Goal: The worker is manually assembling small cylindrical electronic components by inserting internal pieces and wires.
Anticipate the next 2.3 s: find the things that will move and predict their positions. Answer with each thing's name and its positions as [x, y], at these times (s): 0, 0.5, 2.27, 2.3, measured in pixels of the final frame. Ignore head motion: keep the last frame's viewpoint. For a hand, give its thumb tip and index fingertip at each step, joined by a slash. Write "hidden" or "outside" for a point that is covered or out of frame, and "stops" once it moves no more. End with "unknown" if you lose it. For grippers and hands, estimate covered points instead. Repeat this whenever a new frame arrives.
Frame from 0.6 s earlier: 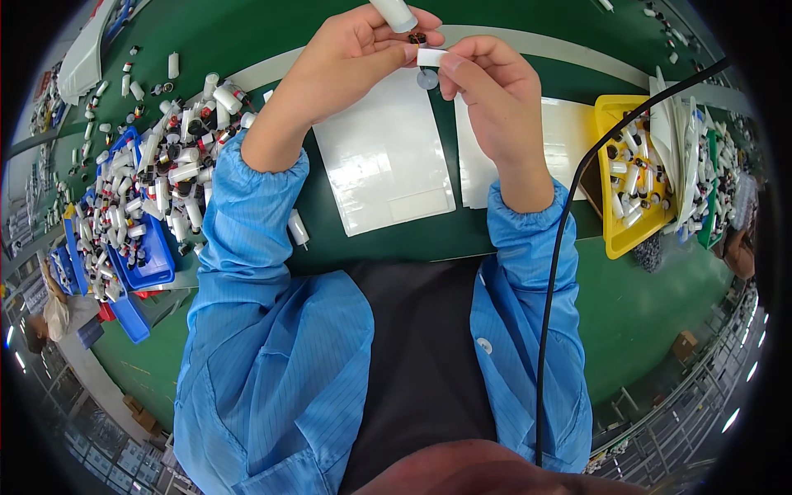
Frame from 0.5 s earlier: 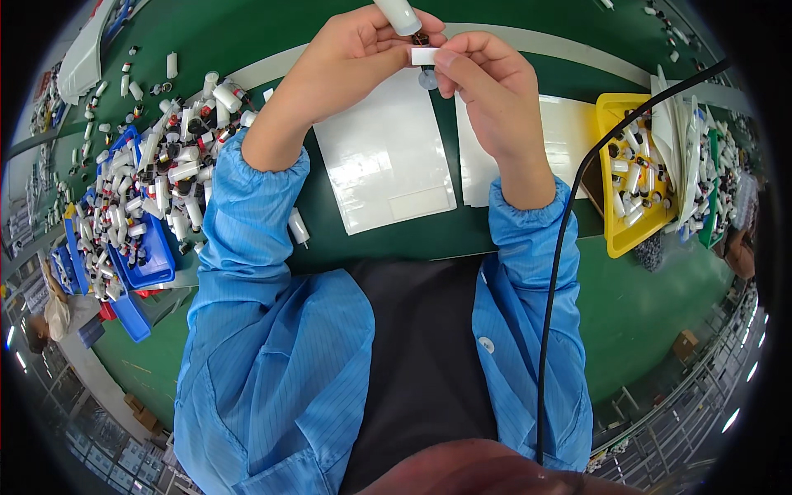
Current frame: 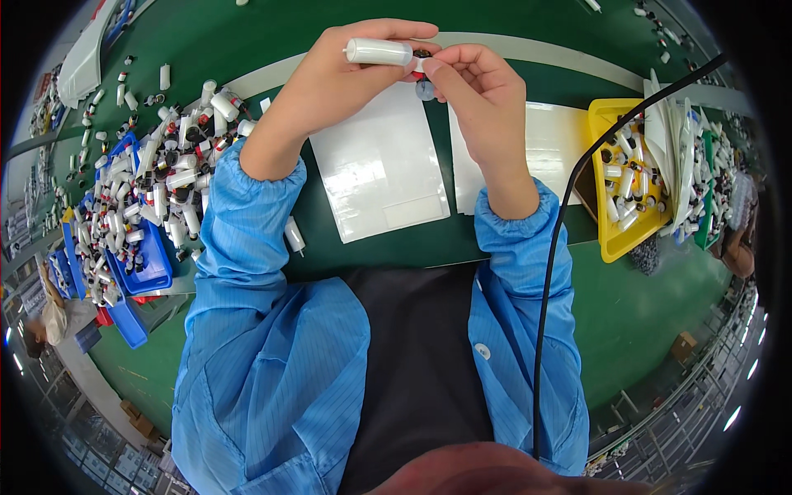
white cylindrical component with wired parts: [389, 54] [402, 90] hidden hidden
left hand: [408, 66]/[430, 31] [398, 61]/[416, 15] outside outside
right hand: [429, 67]/[435, 54] [453, 69]/[433, 47] [405, 220]/[414, 197] [408, 190]/[424, 162]

